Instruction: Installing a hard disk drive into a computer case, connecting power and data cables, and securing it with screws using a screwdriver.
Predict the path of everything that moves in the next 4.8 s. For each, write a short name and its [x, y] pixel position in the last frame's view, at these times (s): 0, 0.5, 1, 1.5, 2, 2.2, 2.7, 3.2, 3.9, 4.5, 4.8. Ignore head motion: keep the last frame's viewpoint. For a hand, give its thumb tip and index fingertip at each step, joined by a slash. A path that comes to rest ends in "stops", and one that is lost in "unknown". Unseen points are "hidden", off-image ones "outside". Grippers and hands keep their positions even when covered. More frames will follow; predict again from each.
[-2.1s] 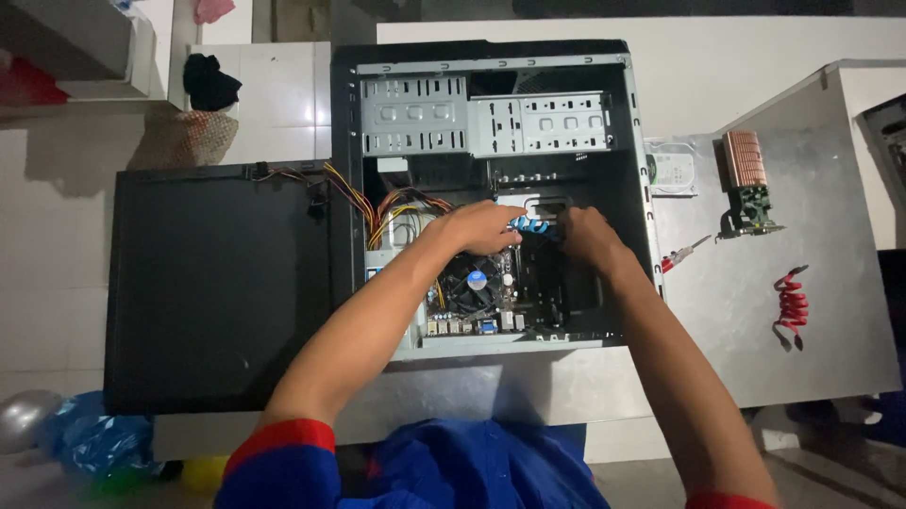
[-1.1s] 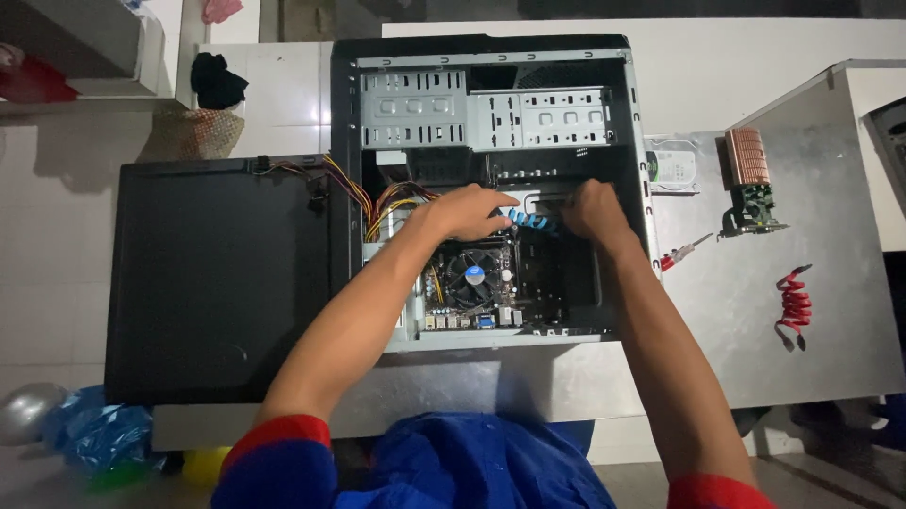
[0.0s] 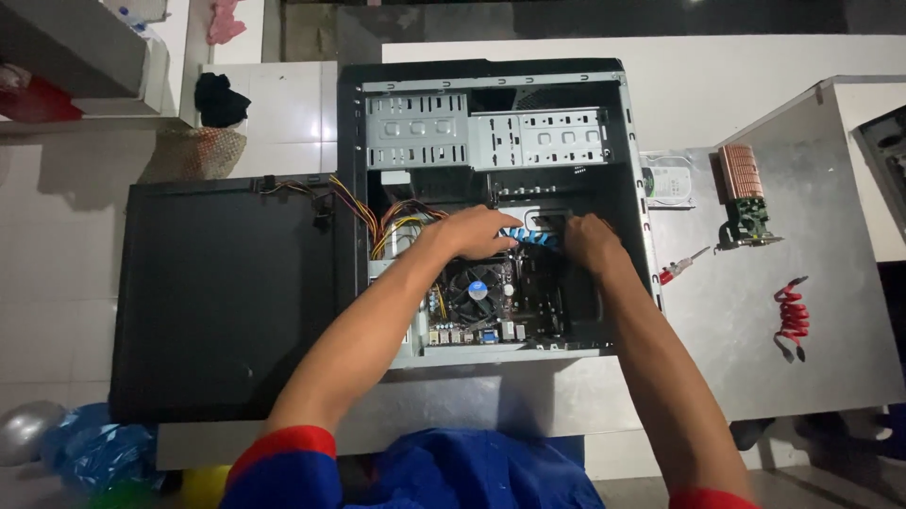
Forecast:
yellow, red and black power cable: [323, 181] [323, 181] [323, 181] [323, 181] [323, 181] [323, 181] [323, 181] [323, 181] [323, 181] [303, 207] [301, 214]
left hand: [515, 240]/[522, 226] [514, 240]/[509, 231] [513, 241]/[508, 232] [512, 240]/[507, 234] [512, 241]/[507, 232] [511, 238]/[508, 228] [476, 190]/[471, 204] [467, 145]/[466, 168] [285, 230]/[288, 234] [290, 238]/[288, 234] [300, 240]/[296, 244]
right hand: [578, 233]/[587, 238] [585, 242]/[596, 254] [574, 245]/[574, 236] [578, 246]/[587, 249] [575, 246]/[584, 251] [576, 243]/[581, 246] [574, 241]/[582, 242] [565, 237]/[565, 240] [554, 232]/[557, 226] [548, 233]/[551, 229] [548, 239]/[550, 234]

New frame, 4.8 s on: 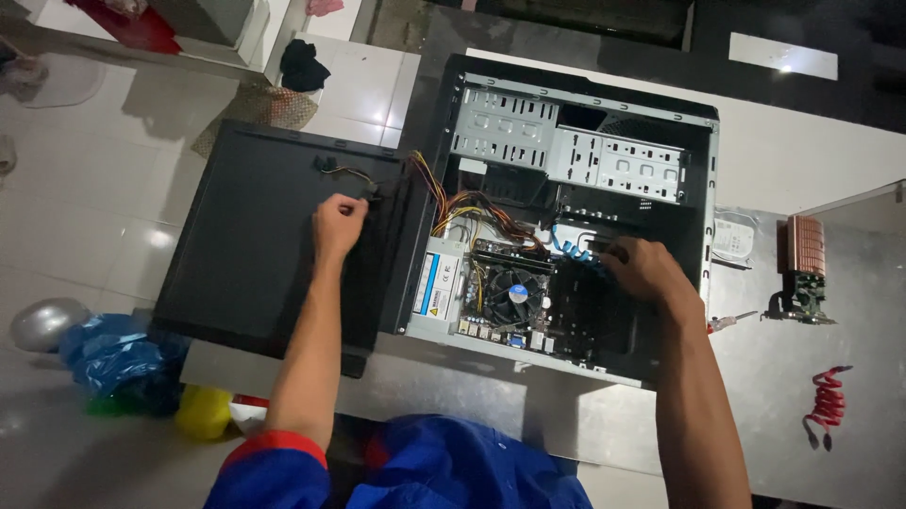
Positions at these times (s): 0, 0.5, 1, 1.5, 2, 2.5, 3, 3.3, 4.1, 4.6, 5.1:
yellow, red and black power cable: [368, 181] [378, 167] [370, 168] [349, 143] [363, 150] [430, 144] [425, 163] [424, 169] [459, 191] stops
left hand: [365, 203]/[359, 207] [346, 171]/[337, 148] [316, 172]/[313, 162] [267, 111]/[257, 101] [485, 133]/[495, 124] [569, 207]/[595, 197] [551, 219]/[544, 217] [551, 227]/[547, 222] [537, 247]/[538, 247] [544, 250]/[543, 252] [537, 233]/[525, 245]
right hand: [606, 258]/[607, 255] [604, 257]/[607, 254] [604, 255]/[605, 252] [603, 255]/[605, 251] [604, 249]/[605, 248] [608, 230]/[607, 229] [575, 246]/[576, 230] [561, 236]/[562, 226] [579, 229]/[580, 227] [549, 253]/[563, 232] [554, 257]/[565, 239]

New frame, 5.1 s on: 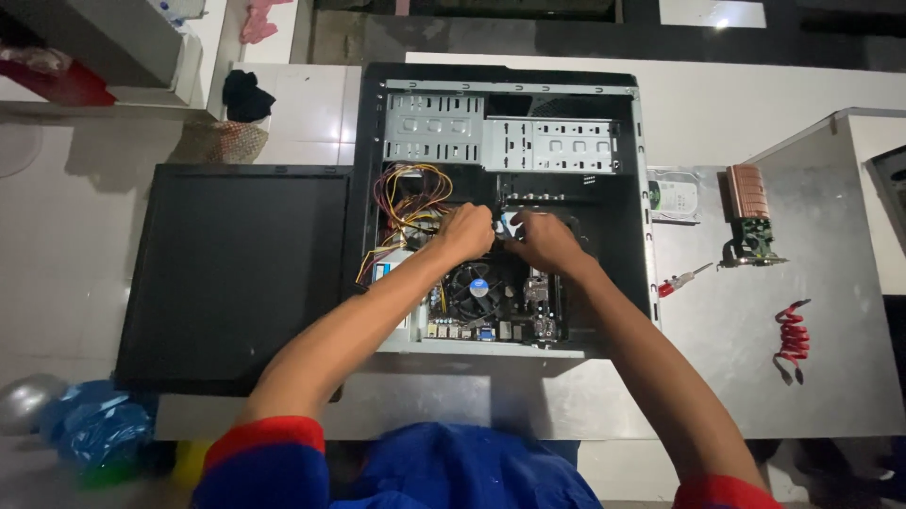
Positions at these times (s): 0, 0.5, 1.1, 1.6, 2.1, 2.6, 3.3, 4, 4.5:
left hand: [487, 225]/[478, 239] [487, 226]/[483, 236] [490, 236]/[481, 245] [490, 245]/[481, 247] [485, 238]/[480, 240] stops
right hand: [506, 246]/[516, 226] [500, 228]/[507, 229] [496, 233]/[507, 227] [500, 239]/[510, 227] [509, 229]/[510, 225] [505, 232]/[510, 225] [510, 230]/[514, 224] stops

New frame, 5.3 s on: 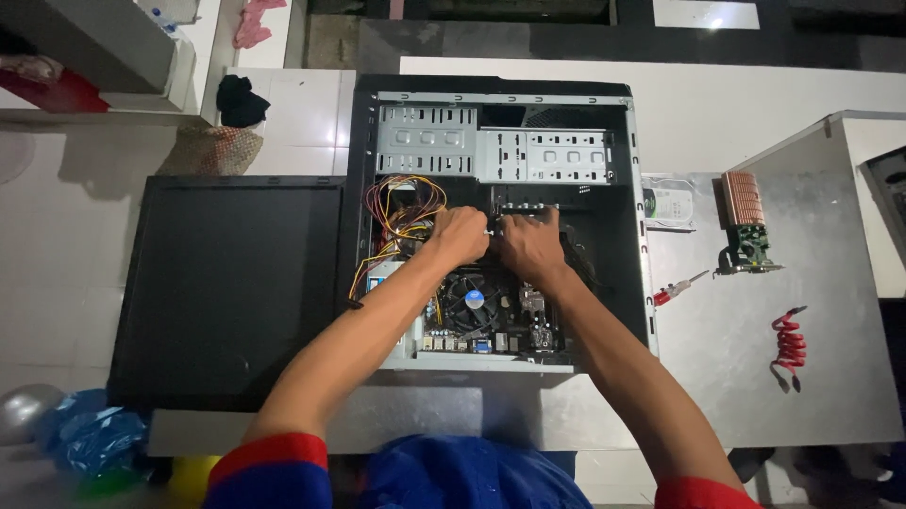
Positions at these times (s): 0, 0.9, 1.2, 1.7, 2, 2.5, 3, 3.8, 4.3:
yellow, red and black power cable: [403, 209] [403, 208] [404, 209] [403, 210] [410, 197] [392, 225] [325, 191] [242, 199] [246, 203]
left hand: [485, 236]/[473, 237] [483, 235]/[473, 237] [483, 241]/[474, 235] [486, 255]/[477, 236] [433, 248]/[423, 202] [343, 277]/[349, 274] [232, 256]/[239, 244] [108, 268]/[111, 257] [148, 279]/[151, 270]
right hand: [505, 239]/[508, 230] [498, 241]/[502, 239] [502, 249]/[503, 241] [498, 248]/[503, 242] [501, 226]/[512, 229] [467, 258]/[455, 235] [478, 250]/[477, 256] [466, 255]/[459, 245] [448, 261]/[450, 256]

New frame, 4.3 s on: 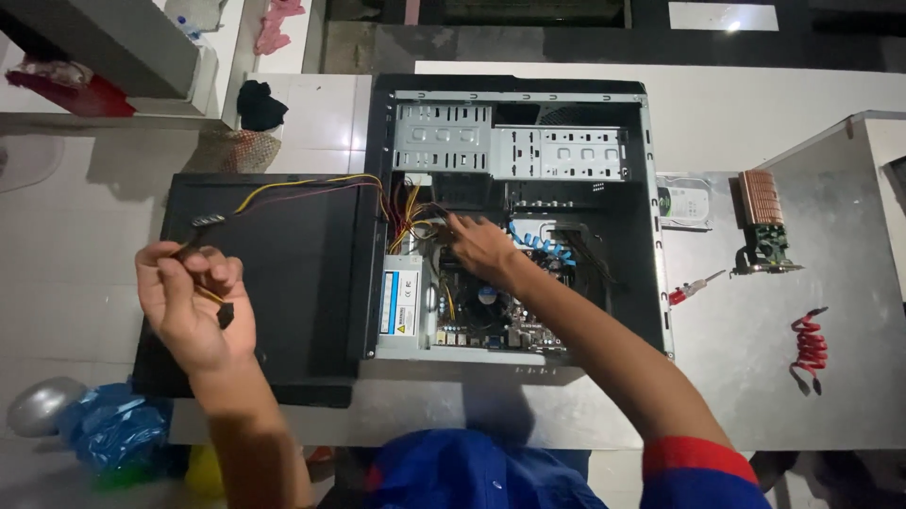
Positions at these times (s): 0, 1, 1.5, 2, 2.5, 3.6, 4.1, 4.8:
hard disk drive: [684, 202] [684, 202] [684, 202] [684, 202] [684, 202] [679, 195] [770, 149] [496, 181]
yellow, red and black power cable: [266, 189] [331, 180] [460, 133] [495, 193] [499, 202] [433, 200] [429, 197] [426, 198]
left hand: [174, 259]/[177, 251] [284, 216]/[276, 197] [485, 185]/[504, 161] [502, 195]/[492, 193] [495, 206]/[486, 201] [496, 236]/[490, 219] [510, 220]/[505, 214] [494, 160]/[485, 166]
right hand: [460, 255]/[462, 251] [446, 246]/[450, 243] [541, 181]/[539, 142] [530, 206]/[532, 191] [522, 212]/[527, 208] [637, 216]/[696, 182] [731, 169]/[784, 157] [522, 204]/[553, 160]

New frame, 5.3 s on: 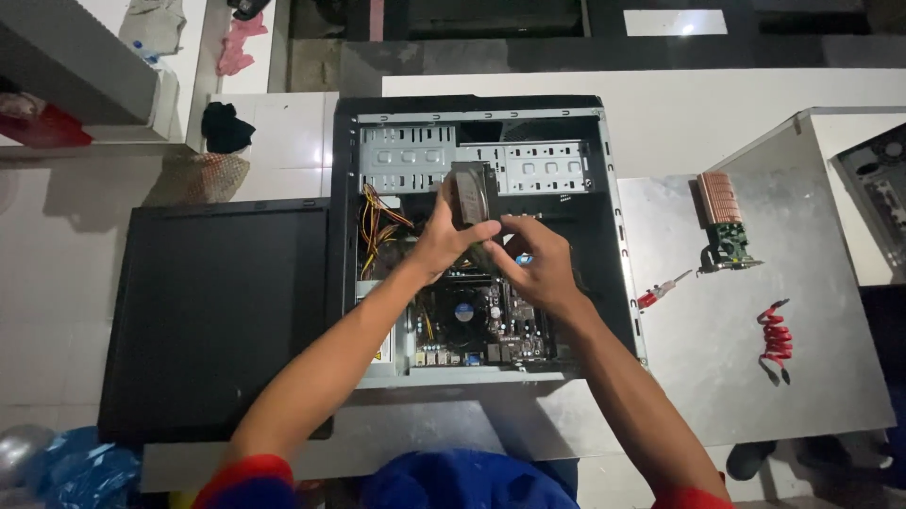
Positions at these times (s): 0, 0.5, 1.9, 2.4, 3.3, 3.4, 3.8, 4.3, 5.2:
hard disk drive: [474, 209] [477, 213] [572, 231] [574, 221] [577, 207] stops
blue coiled SATA cable: [522, 260] [522, 260] [490, 246] stops
left hand: [506, 224]/[466, 169] [495, 228]/[460, 174] [525, 281]/[524, 274] stops
right hand: [492, 244]/[500, 218] [477, 254]/[497, 216] [577, 258]/[584, 258] [578, 248]/[584, 246] [565, 215]/[584, 211] [559, 230]/[583, 222] [573, 225]/[580, 225] stops

